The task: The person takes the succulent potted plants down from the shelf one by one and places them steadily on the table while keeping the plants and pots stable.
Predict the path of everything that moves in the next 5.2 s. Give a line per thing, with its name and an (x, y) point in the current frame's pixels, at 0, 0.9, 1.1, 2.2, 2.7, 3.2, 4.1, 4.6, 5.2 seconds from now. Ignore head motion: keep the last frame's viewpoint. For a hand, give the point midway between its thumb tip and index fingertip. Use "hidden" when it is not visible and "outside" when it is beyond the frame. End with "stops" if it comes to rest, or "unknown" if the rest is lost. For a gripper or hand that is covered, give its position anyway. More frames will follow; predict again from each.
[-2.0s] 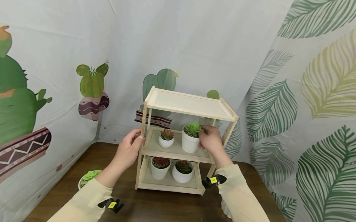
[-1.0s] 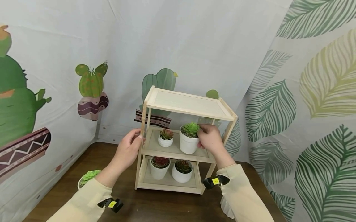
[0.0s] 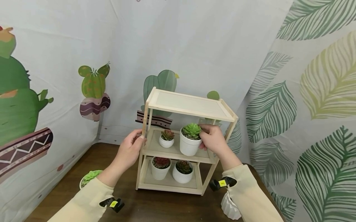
bright green succulent in tapered white pot: (190, 140) (196, 145) (198, 145) (215, 149) (222, 150) (230, 151) (242, 161) (249, 167) (259, 177)
right hand: (195, 128) (200, 133) (202, 133) (219, 137) (227, 138) (236, 140) (248, 149) (256, 155) (267, 167)

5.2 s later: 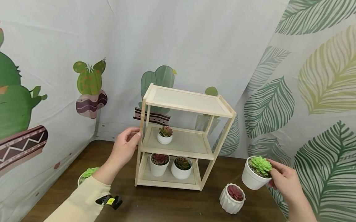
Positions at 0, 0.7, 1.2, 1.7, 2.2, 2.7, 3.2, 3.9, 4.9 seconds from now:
bright green succulent in tapered white pot: (256, 173) (260, 188) (259, 195) (259, 198) (257, 200) (253, 201) (249, 204) stops
dark red succulent in ribbed white pot: (233, 199) (233, 199) (233, 199) (233, 199) (231, 197) (229, 195) (227, 194) stops
right hand: (264, 163) (267, 179) (266, 185) (267, 189) (264, 192) (260, 193) (256, 197) stops

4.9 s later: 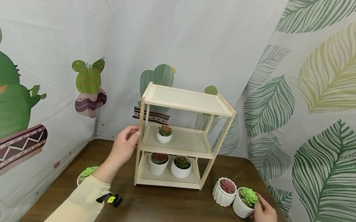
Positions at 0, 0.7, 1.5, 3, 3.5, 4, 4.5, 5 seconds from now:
left hand: (138, 130) (137, 130) (138, 130) (151, 136) (155, 131) (156, 128) stops
right hand: (254, 198) (254, 199) (255, 200) (235, 123) (227, 120) (223, 123) stops

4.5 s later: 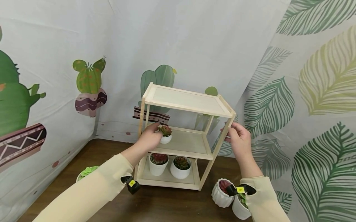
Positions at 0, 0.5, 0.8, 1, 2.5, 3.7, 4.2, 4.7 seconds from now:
small pink-green succulent in little round white pot: (165, 135) (166, 135) (167, 135) (167, 135) (169, 136) (173, 137) stops
left hand: (156, 127) (158, 127) (160, 127) (160, 128) (164, 131) (165, 131) stops

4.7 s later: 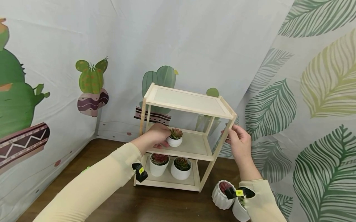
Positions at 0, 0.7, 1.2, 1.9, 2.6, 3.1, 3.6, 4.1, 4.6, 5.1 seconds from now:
small pink-green succulent in little round white pot: (175, 138) (176, 140) (168, 144) (148, 152) (126, 164) (121, 173) (120, 179) (121, 186) (120, 192) (117, 192)
left hand: (167, 131) (167, 132) (160, 137) (142, 145) (119, 157) (114, 167) (112, 174) (113, 180) (111, 186) (109, 188)

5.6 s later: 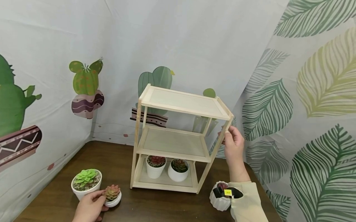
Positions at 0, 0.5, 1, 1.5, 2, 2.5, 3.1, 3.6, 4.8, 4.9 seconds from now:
left hand: (102, 193) (103, 193) (102, 192) (101, 192) (101, 192) (100, 191) (105, 175) (115, 154) (134, 135) (134, 134)
right hand: (220, 128) (220, 128) (220, 128) (220, 128) (220, 127) (219, 131) (217, 141) (201, 159) (183, 162) (182, 163)

